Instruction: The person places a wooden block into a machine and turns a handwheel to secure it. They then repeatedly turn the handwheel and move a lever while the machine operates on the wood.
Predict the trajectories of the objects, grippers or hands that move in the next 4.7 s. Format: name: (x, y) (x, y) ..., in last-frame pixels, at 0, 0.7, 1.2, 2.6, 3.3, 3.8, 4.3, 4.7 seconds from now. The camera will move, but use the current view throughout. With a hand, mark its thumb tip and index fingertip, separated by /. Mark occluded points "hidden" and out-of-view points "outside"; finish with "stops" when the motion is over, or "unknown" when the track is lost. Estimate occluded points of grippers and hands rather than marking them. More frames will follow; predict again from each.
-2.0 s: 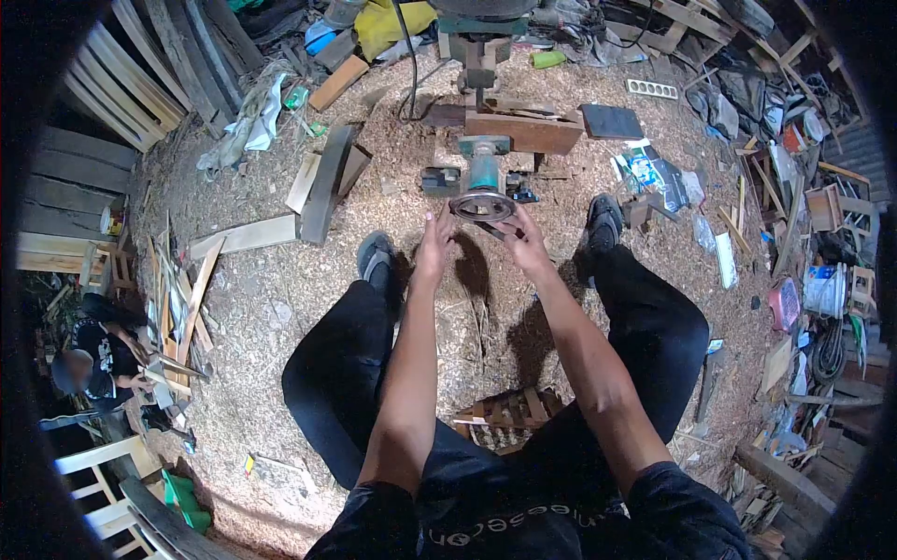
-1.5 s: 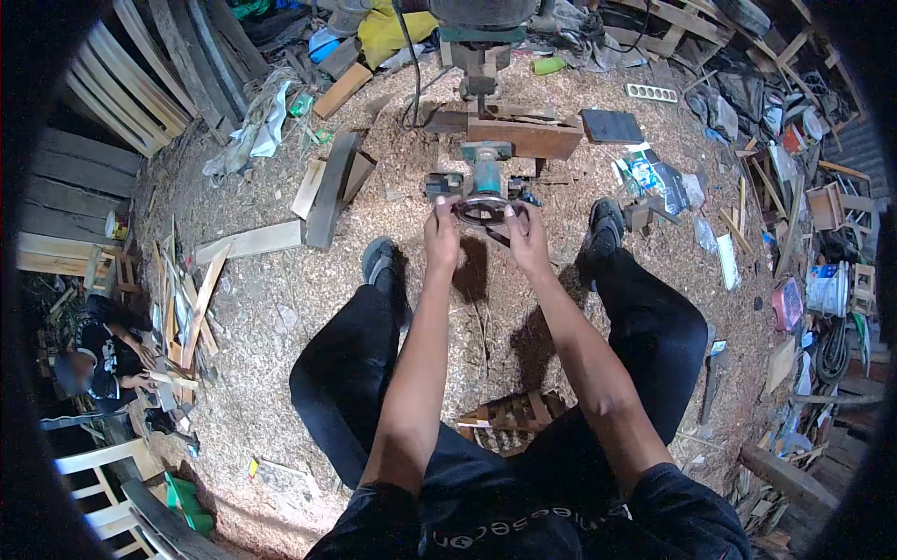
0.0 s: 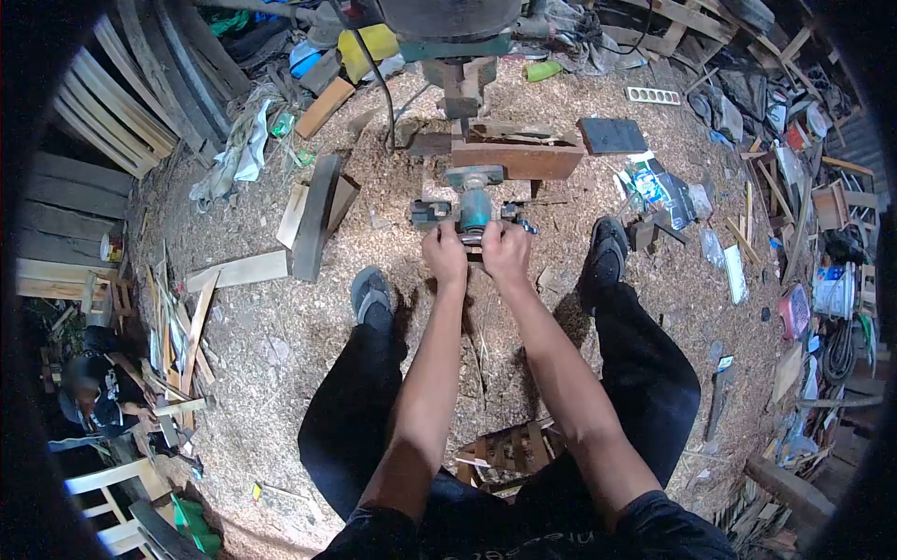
long teal feed lever with black grip: hidden outside outside outside outside outside (609, 33) (587, 95)
left hand: (443, 222)/(451, 234) (436, 201)/(439, 208) (314, 70)/(302, 65) unknown
right hand: (489, 222)/(491, 233) (499, 195)/(504, 198) (531, 55)/(539, 71) unknown

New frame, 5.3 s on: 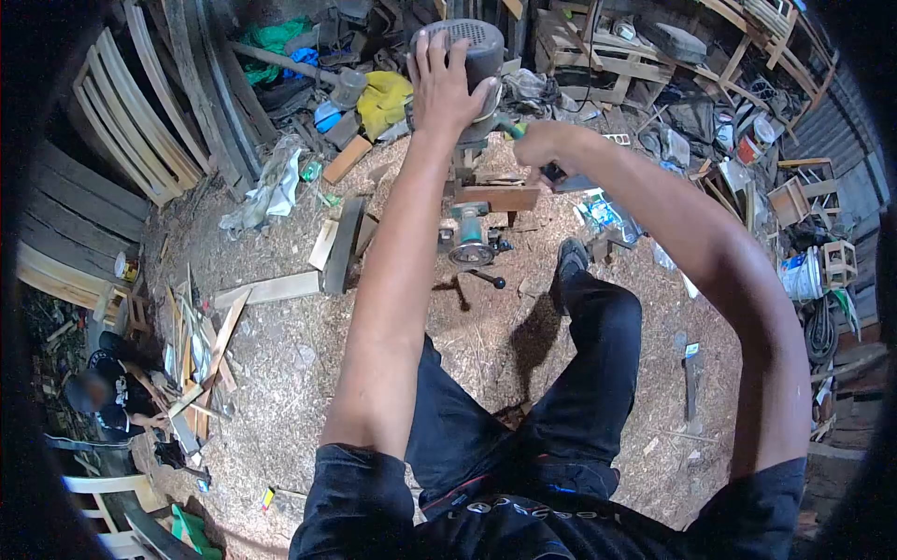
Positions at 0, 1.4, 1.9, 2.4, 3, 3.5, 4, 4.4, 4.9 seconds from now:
long teal feed lever with black grip: (533, 148) (512, 196) (511, 199) (512, 185) (514, 51) (510, 37) (510, 20) (509, 65) (509, 65)
left hand: (492, 81)/(465, 39) (487, 90)/(465, 55) (493, 93)/(469, 60) (491, 89)/(467, 54) (491, 48)/(465, 20) (493, 46)/(469, 20) (473, 53)/(443, 16) (456, 246)/(445, 237) (453, 250)/(452, 248)
right hand: (523, 168)/(533, 176) (514, 248)/(518, 230) (511, 256)/(522, 237) (513, 246)/(523, 217) outside outside (511, 14)/(520, 10) (503, 270)/(513, 261) (483, 286)/(491, 284)

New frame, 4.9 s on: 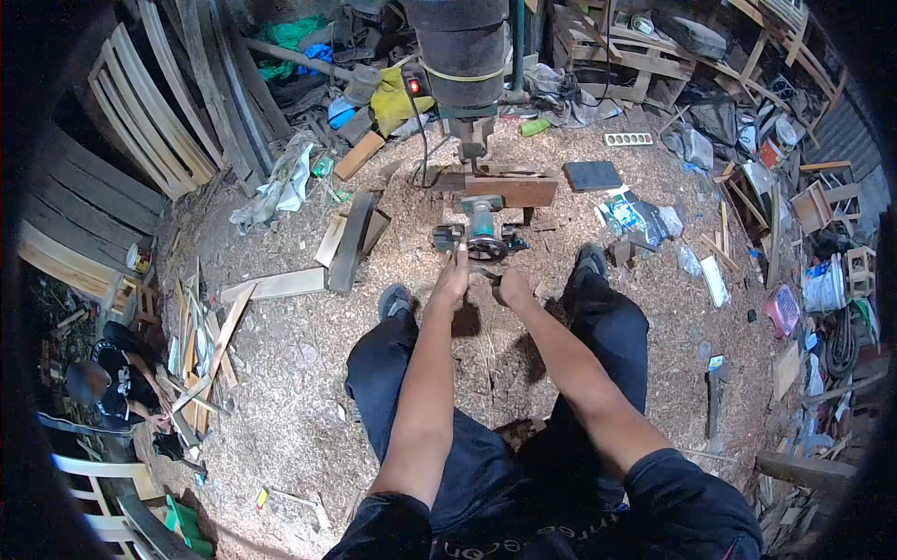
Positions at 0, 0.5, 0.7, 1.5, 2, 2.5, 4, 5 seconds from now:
long teal feed lever with black grip: (519, 42) (519, 42) (519, 42) (519, 42) (519, 42) (519, 42) (538, 150) (524, 195)
left hand: (461, 244)/(461, 243) (459, 242)/(465, 240) (458, 243)/(463, 242) (446, 240)/(459, 241) (451, 240)/(459, 242) (435, 147)/(436, 142) (473, 54)/(452, 28) (479, 260)/(458, 234)
right hand: (494, 287)/(504, 284) (494, 288)/(504, 285) (487, 281)/(503, 280) (479, 282)/(494, 279) (491, 277)/(503, 284) (506, 185)/(515, 192) (553, 159)/(550, 160) (515, 254)/(530, 240)

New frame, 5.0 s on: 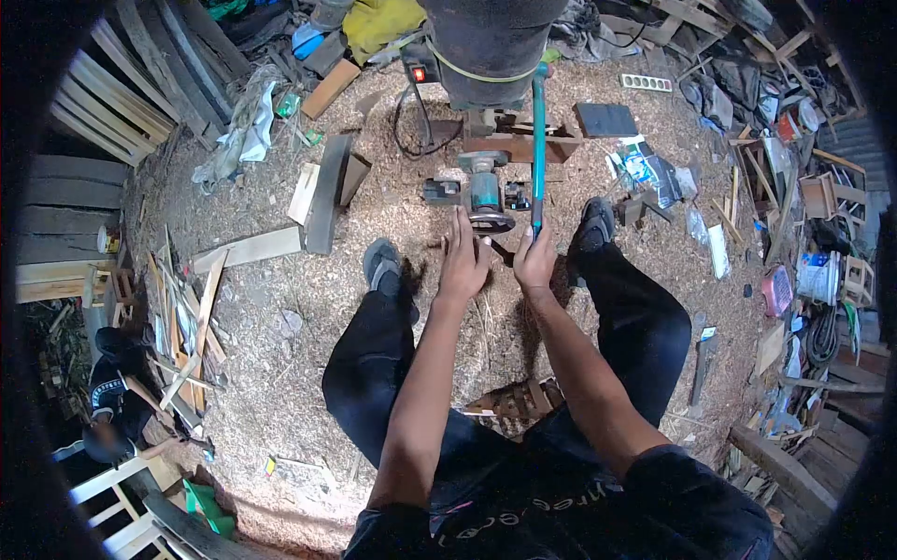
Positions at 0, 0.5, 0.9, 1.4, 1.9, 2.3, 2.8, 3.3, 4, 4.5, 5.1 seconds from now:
long teal feed lever with black grip: (538, 154) (545, 157) (593, 134) outside outside outside outside outside outside outside (571, 144)
short lever with black ball knob: (502, 252) (502, 252) (502, 252) (502, 252) (502, 252) (502, 252) (491, 249) (474, 249) (481, 256) stops
left hand: (484, 240)/(458, 207) (483, 232)/(463, 203) (487, 221)/(452, 165) outside unknown
right hand: (527, 231)/(544, 213) (541, 241)/(561, 215) (643, 209)/(614, 243) unknown

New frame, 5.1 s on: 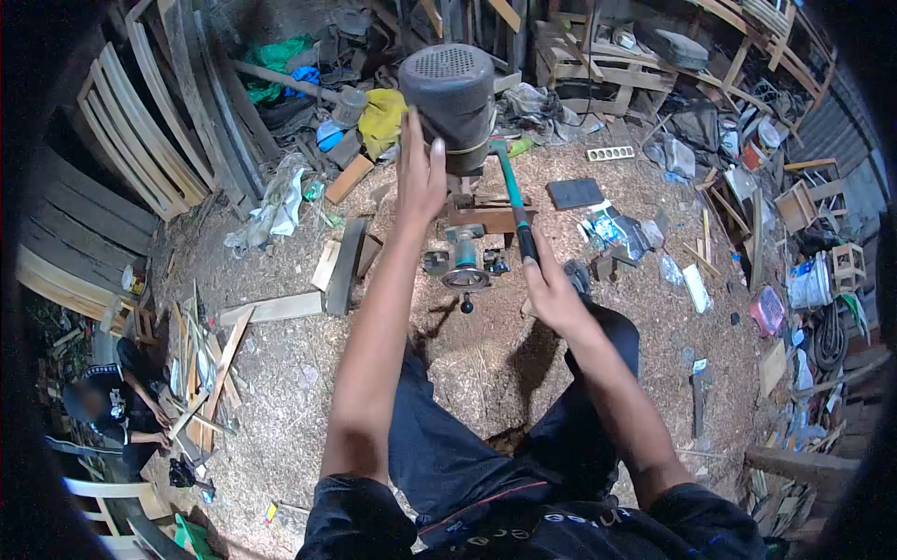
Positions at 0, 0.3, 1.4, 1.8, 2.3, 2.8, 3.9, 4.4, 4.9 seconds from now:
long teal feed lever with black grip: (516, 203) (512, 189) (504, 217) (509, 220) (517, 93) (502, 57) (500, 89) stops
left hand: (438, 140)/(413, 108) (451, 263)/(438, 239) (477, 297)/(452, 262) (463, 281)/(452, 257) (426, 184)/(409, 157) (425, 72)/(401, 42) (471, 311)/(444, 267) (468, 307)/(445, 264) (448, 286)/(441, 262)
right hand: (528, 262)/(532, 231) (510, 237)/(513, 243) (503, 275)/(509, 265) (509, 271)/(512, 266) (519, 83)/(548, 26) (520, 48)/(494, 9) (494, 294)/(498, 277) (484, 293)/(482, 262) (484, 275)/(485, 255)

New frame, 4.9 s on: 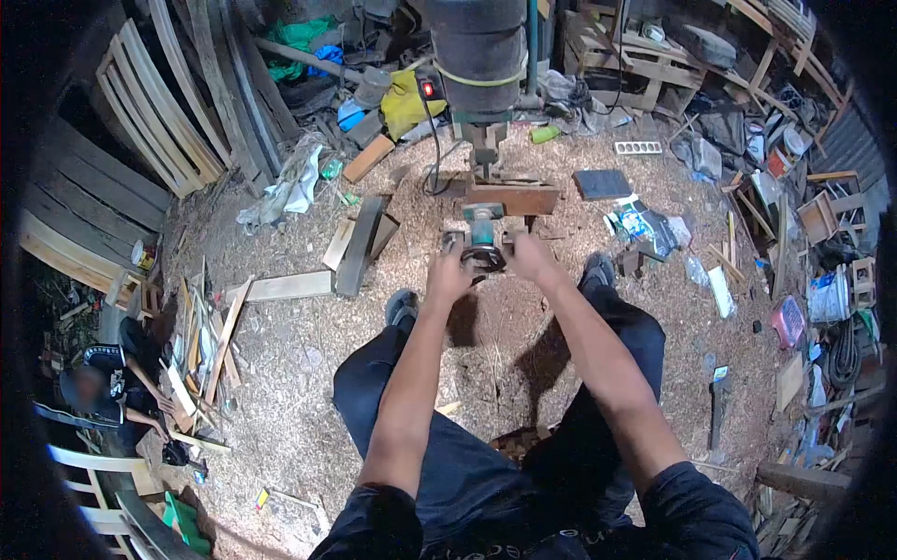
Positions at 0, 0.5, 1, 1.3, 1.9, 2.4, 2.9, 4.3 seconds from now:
long teal feed lever with black grip: (533, 46) (531, 8) (539, 33) (563, 105) (543, 161) (537, 203) stops
left hand: (468, 265)/(461, 238) outside outside (489, 27)/(479, 4) (478, 273)/(474, 250) (484, 269)/(464, 236) (492, 287)/(462, 245) (491, 285)/(464, 243)
right hand: (507, 254)/(510, 234) outside outside (589, 72)/(567, 91) (538, 214)/(548, 221) (529, 268)/(545, 256) (524, 270)/(539, 258) (525, 268)/(537, 255)

